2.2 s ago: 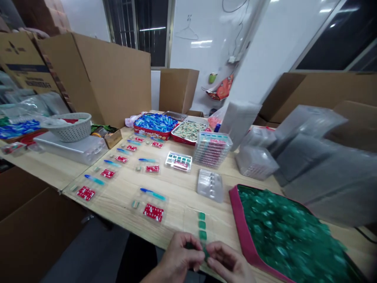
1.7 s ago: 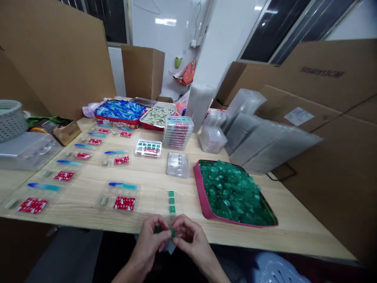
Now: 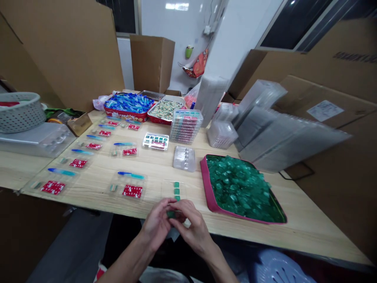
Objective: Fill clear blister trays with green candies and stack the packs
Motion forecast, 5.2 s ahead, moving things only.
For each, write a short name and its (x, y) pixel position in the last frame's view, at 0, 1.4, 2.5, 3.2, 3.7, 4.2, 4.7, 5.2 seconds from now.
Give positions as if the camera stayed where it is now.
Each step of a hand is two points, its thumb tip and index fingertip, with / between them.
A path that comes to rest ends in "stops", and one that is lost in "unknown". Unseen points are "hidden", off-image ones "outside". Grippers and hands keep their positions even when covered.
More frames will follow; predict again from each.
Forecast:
clear blister tray: (173, 193) (171, 200) (127, 184) (146, 153) (159, 138) stops
blister pack with blue pen and red card: (128, 186) (128, 186) (127, 190) (146, 157) (158, 142) stops
blister pack with blue pen and red card: (125, 149) (125, 149) (125, 149) (125, 149) (125, 149) (129, 157) (134, 167) (134, 167)
left hand: (171, 201)/(176, 202) (167, 225)/(176, 227) (110, 178)/(109, 180) (130, 153)/(131, 151) (142, 136)/(140, 133) unknown
right hand: (171, 218)/(168, 209) (175, 217)/(171, 225) (142, 176)/(145, 174) (158, 154)/(159, 148) (169, 137)/(168, 136) (206, 166)/(205, 161) (209, 168)/(206, 169) (188, 167)/(185, 166)

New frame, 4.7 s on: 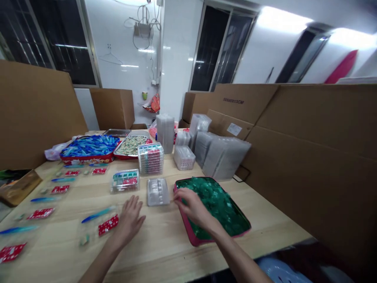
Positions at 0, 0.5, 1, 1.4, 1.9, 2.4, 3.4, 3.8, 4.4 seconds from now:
clear blister tray: hidden (154, 191) (155, 190) (154, 196) (151, 249) (152, 251) (140, 254) stops
green candy: hidden hidden hidden hidden hidden (194, 203) (154, 250) (149, 232) (150, 224)
left hand: (140, 215)/(140, 205) (160, 234)/(159, 222) (162, 233)/(159, 218) (145, 225)/(144, 224) (163, 261)/(160, 242) (161, 258)/(160, 240) (156, 243)/(151, 242) (150, 235)/(150, 231) (148, 227)/(151, 226)
right hand: (176, 200)/(174, 202) (161, 203)/(159, 202) (160, 202)/(159, 204) (160, 209)/(158, 208) (188, 195)/(182, 193) (193, 206)/(190, 202) (154, 251)/(156, 242) (148, 236)/(152, 229) (153, 225)/(150, 227)

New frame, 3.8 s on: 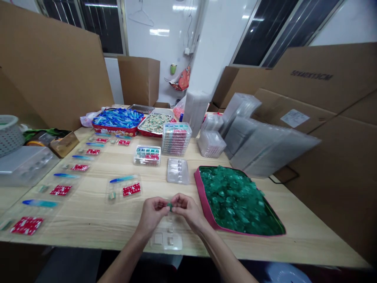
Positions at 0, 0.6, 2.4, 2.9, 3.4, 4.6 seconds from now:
green candy: (170, 206) (169, 199) hidden (167, 199) stops
green candy: hidden hidden hidden hidden (237, 201) (175, 223)
left hand: (171, 208)/(171, 205) (168, 200)/(171, 201) unknown
right hand: (170, 209)/(173, 204) (173, 200)/(169, 201) unknown

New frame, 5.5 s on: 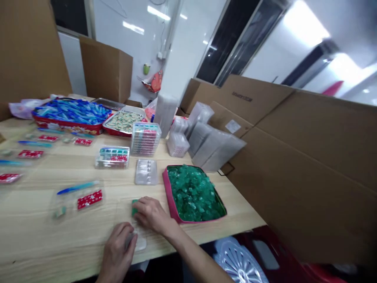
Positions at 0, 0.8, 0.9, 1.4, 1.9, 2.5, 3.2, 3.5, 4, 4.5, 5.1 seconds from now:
green candy: hidden (168, 203) (149, 214) (132, 222) (135, 218) stops
green candy: hidden hidden hidden hidden hidden hidden hidden hidden hidden (185, 202) (141, 240)
left hand: (134, 234)/(136, 234) (131, 233)/(134, 239) (131, 233)/(134, 239) (132, 233)/(135, 239) (132, 235)/(137, 238) (127, 245)/(134, 250) (127, 245)/(133, 249) (128, 246)/(133, 248) (131, 244)/(133, 245) (131, 243)/(134, 243) (139, 245)/(141, 242)
right hand: (140, 212)/(138, 213) (168, 205)/(166, 203) (151, 215)/(151, 212) (144, 219)/(139, 215) (183, 200)/(181, 199) (141, 229)/(135, 231) (139, 229)/(134, 232) (138, 230)/(137, 241) (179, 204)/(173, 203) (185, 206)/(183, 201) (140, 250)/(143, 239)

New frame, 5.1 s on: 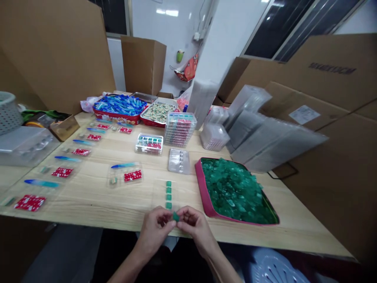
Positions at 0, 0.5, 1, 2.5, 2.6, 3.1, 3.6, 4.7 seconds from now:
blister pack with blue pen and red card: (126, 174) (126, 174) (126, 174) (126, 174) (126, 174) (126, 175) (151, 142) (150, 141)
blister pack with blue pen and red card: (123, 129) (123, 129) (123, 129) (123, 129) (123, 129) (123, 129) (123, 129) (114, 153)
clear blister tray: (165, 200) (165, 200) (165, 197) (125, 169) (126, 170) (127, 172) (152, 140) (150, 137)
green candy: (176, 217) (170, 217) (169, 210) hidden hidden hidden hidden hidden
left hand: (174, 221)/(175, 219) (168, 222)/(168, 223) (166, 212)/(170, 213) (112, 168)/(110, 168) (111, 172)/(109, 169) (109, 173)/(109, 167) (138, 133)/(139, 130) (122, 159)/(121, 152)
right hand: (176, 225)/(178, 217) (172, 221)/(174, 220) (175, 211)/(170, 212) (136, 158)/(140, 158) (138, 160)/(140, 161) (141, 166)/(138, 165) (162, 137)/(161, 139) (174, 181)/(170, 180)

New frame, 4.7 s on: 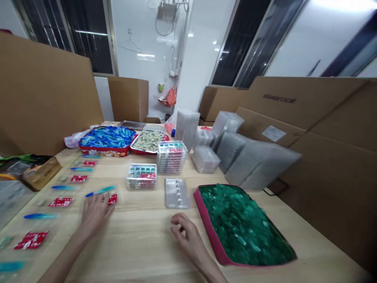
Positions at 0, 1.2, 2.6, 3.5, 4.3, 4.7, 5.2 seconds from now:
blister pack with blue pen and red card: (101, 198) (120, 236) (118, 240) stops
clear blister tray: hidden (175, 193) (169, 267) (173, 270) (170, 267) (171, 268) (173, 275)
green candy: hidden hidden hidden hidden hidden (229, 239) (189, 273)
left hand: (110, 205)/(109, 195) (126, 251)/(128, 231) outside/(191, 280) outside/(191, 280) outside/(190, 281) outside/(191, 282) (188, 278)/(190, 272)
right hand: (174, 228)/(170, 227) (181, 204)/(179, 208) (237, 237)/(229, 228) (176, 241)/(173, 242) (237, 234)/(232, 235) (233, 242)/(235, 237) (192, 275)/(192, 264)

